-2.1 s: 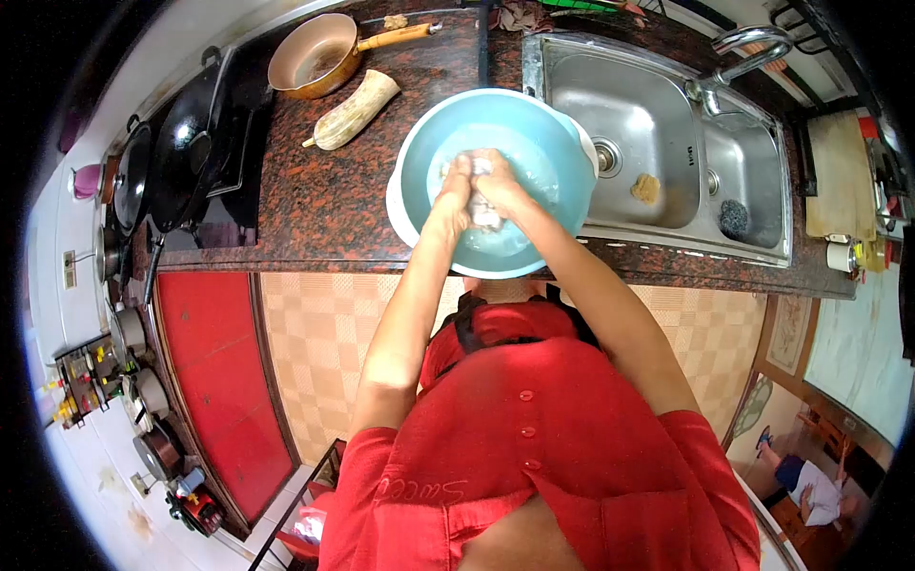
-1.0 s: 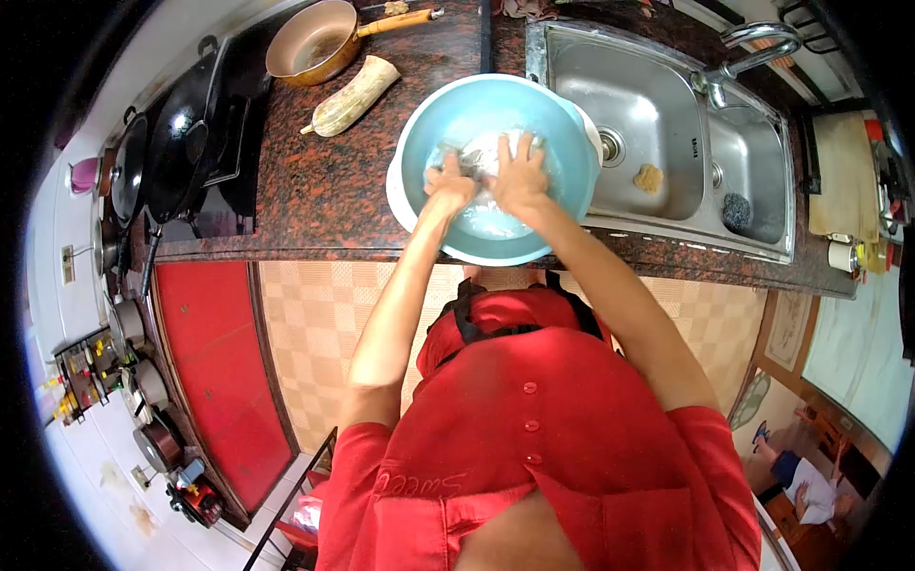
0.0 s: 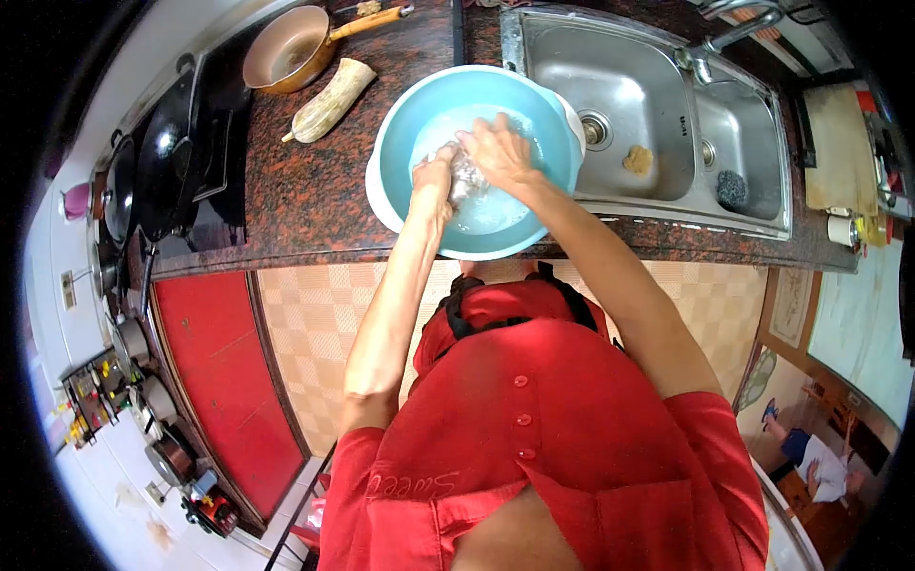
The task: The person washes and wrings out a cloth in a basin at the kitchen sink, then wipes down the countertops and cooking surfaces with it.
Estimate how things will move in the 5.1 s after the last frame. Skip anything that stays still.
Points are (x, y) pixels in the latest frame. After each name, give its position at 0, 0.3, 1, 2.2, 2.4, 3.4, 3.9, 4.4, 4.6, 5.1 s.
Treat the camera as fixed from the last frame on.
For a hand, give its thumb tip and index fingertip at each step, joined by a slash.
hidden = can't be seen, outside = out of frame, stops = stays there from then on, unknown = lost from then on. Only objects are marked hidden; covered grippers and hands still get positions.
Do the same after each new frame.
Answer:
white cloth: (465, 174) (447, 165) (476, 168) (451, 146) (409, 141) (585, 62) (738, 96) (734, 106) (612, 92) (629, 136)
light blue plastic basin: (476, 163) (476, 163) (476, 163) (476, 163) (481, 162) (593, 105) (610, 69) (625, 81) (606, 114) (598, 122)
left hand: (452, 147)/(454, 151) (453, 148)/(449, 170) (465, 138)/(485, 142) (443, 165)/(436, 149) (405, 155)/(388, 132) (572, 81)/(560, 67) (704, 88)/(708, 66) (711, 110)/(715, 83) (602, 107)/(592, 92) (644, 129)/(622, 134)
right hand: (463, 137)/(476, 131) (474, 171)/(476, 144) (470, 124)/(450, 127) (533, 153)/(551, 124) (560, 185)/(586, 159) (642, 136)/(641, 133) (606, 114)/(598, 110) (630, 118)/(624, 110) (646, 140)/(648, 132) (647, 127)/(654, 112)

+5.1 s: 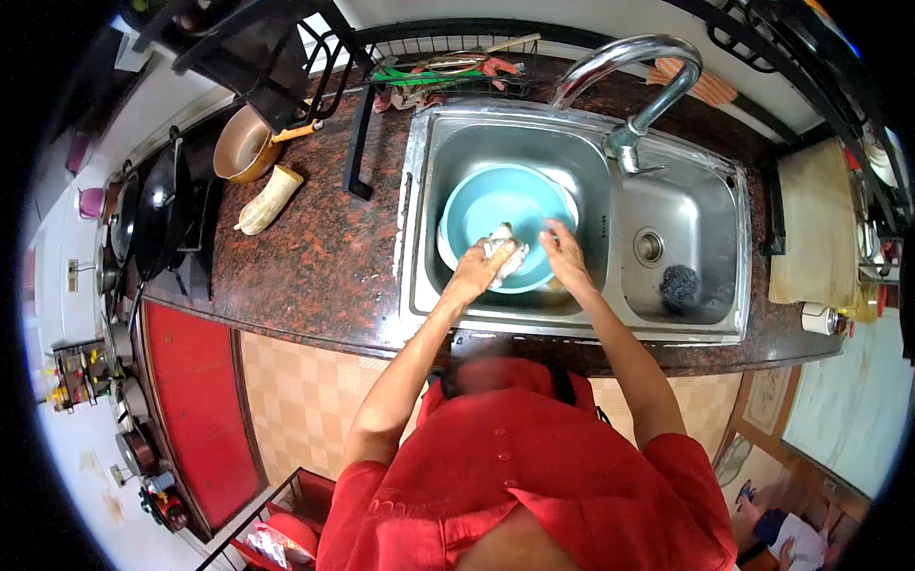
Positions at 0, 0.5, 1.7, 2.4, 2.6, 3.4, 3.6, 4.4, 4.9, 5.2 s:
white cloth: (505, 253) (496, 256) (494, 305) (360, 272) (340, 253) (322, 203) (381, 234) (380, 206) (321, 242) (308, 178)
left hand: (514, 247)/(506, 248) (466, 217)/(485, 231) (471, 276)/(478, 252) (321, 294)/(316, 276) (314, 289)/(289, 263) (325, 294)/(290, 260) (326, 293)/(291, 257) (321, 291)/(292, 256) (267, 228)/(250, 199) (264, 220)/(245, 200)
right hand: (547, 235)/(560, 216) (516, 279)/(520, 270) (495, 276)/(462, 273) (350, 296)/(349, 261) (328, 265)/(331, 236) (315, 207)/(303, 188) (376, 251)/(370, 227) (369, 223)/(376, 200) (313, 266)/(313, 236) (295, 192)/(303, 165)

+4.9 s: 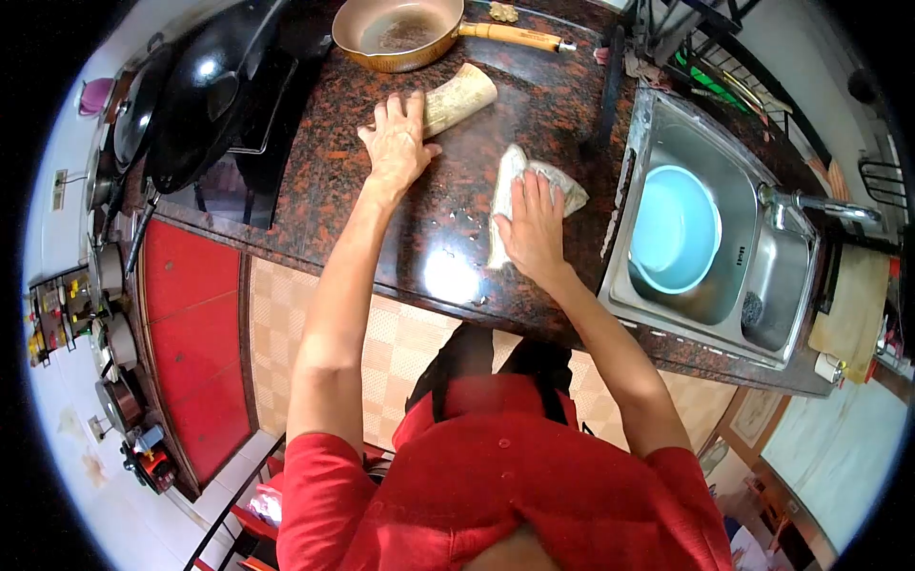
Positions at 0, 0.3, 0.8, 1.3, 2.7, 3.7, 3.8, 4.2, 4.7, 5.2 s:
white cloth: (529, 193) (506, 99) (438, 247) (662, 317) (416, 241) (492, 280) (489, 283) (484, 228) (477, 196) (315, 139)
left hand: (434, 145)/(418, 95) (428, 132)/(400, 93) (432, 134)/(402, 92) (566, 229)/(562, 182) (417, 286)/(415, 261) (469, 263)/(448, 240) (474, 260)/(451, 237) (443, 256)/(435, 233) (404, 256)/(393, 237) (304, 257)/(299, 240)
right hand: (502, 218)/(519, 181) (477, 109)/(501, 80) (416, 285)/(421, 248) (651, 330)/(665, 311) (436, 271)/(416, 252) (552, 278)/(545, 259) (525, 277)/(520, 263) (463, 244)/(473, 202) (462, 213)/(476, 184) (308, 150)/(307, 127)

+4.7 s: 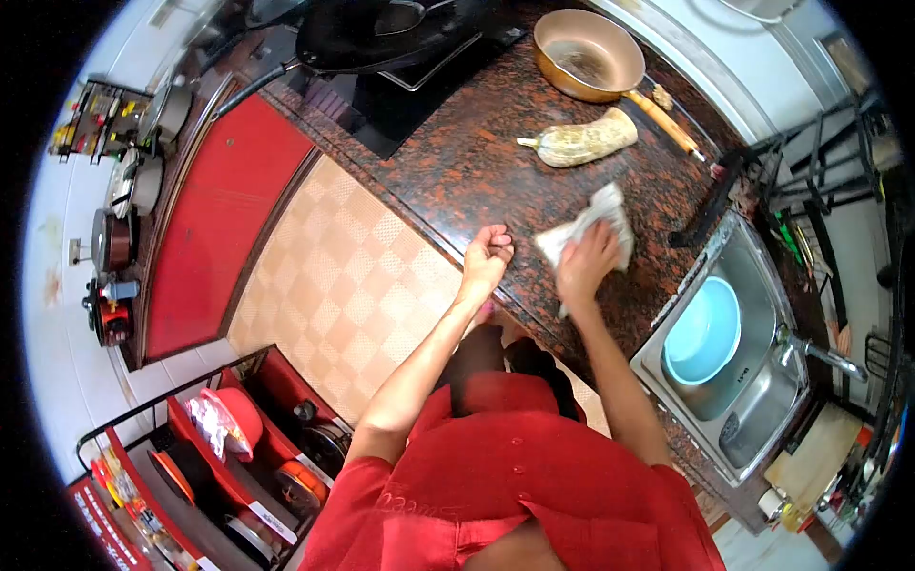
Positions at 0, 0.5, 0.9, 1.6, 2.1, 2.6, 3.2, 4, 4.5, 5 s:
white cloth: (589, 233) (476, 109) (475, 96) (493, 206) (660, 191) (686, 138) (658, 275) (606, 256) (619, 258) (574, 316)
left hand: (508, 249)/(505, 229) (411, 203)/(413, 185) (364, 206)/(368, 189) (440, 220)/(445, 206) (571, 266)/(595, 224) (567, 269)/(593, 223) (571, 273)/(599, 224) (557, 263)/(581, 217) (535, 283)/(566, 238) (538, 278)/(564, 239)
right hand: (571, 240)/(594, 223) (464, 115)/(473, 95) (454, 101)/(470, 87) (482, 232)/(493, 213) (635, 183)/(666, 171) (667, 124)/(687, 119) (654, 291)/(672, 276) (576, 273)/(575, 247) (609, 277)/(605, 256) (564, 343)/(564, 320)

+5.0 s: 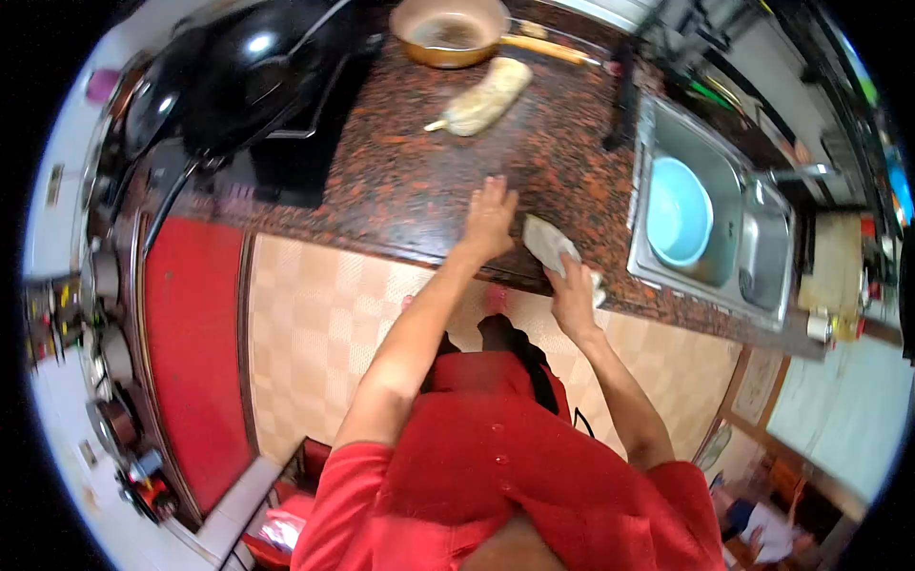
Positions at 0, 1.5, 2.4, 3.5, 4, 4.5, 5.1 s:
white cloth: (558, 254) (198, 194) (177, 187) (260, 209) (464, 209) (360, 157) (398, 57)
left hand: (507, 239)/(512, 193) (244, 292)/(238, 281) (196, 260)/(195, 249) (248, 254)/(252, 236) (323, 228)/(328, 209) (321, 208)/(329, 196) (326, 189)/(334, 170)
right hand: (562, 283)/(551, 263) (207, 233)/(189, 198) (171, 215)/(167, 185) (253, 231)/(250, 212) (438, 202)/(467, 184) (342, 178)/(347, 149) (368, 43)/(371, 31)

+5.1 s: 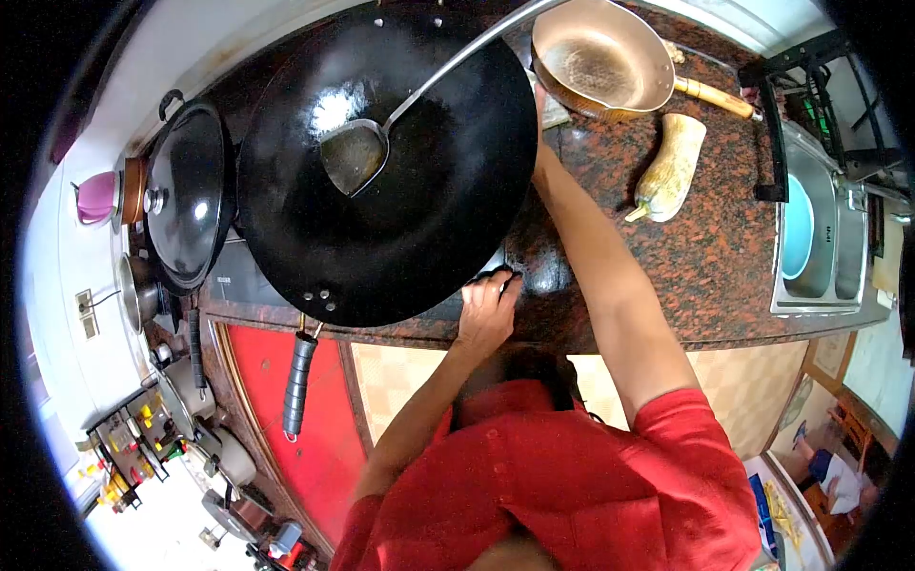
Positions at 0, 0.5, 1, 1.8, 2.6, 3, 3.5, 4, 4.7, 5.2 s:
white cloth: (552, 108) (537, 251) (732, 208) (730, 210) (609, 296) (582, 320) (747, 315) (819, 312) (830, 308) (824, 316)
left hand: (507, 299)/(518, 279) (496, 293)/(492, 272) (667, 277)/(657, 251) (669, 279)/(652, 248) (538, 366)/(531, 349) (545, 363)/(539, 345) (724, 333)/(730, 316) (736, 312)/(730, 302) (737, 311)/(729, 301) (759, 318)/(773, 296)
right hand: (501, 87)/(498, 68) (519, 282)/(510, 256) (723, 215)/(728, 194) (715, 220)/(728, 197) (602, 326)/(602, 305) (585, 347)/(579, 331) (745, 336)/(750, 322) (817, 328)/(822, 317) (827, 315)/(831, 312) (815, 321)/(824, 316)

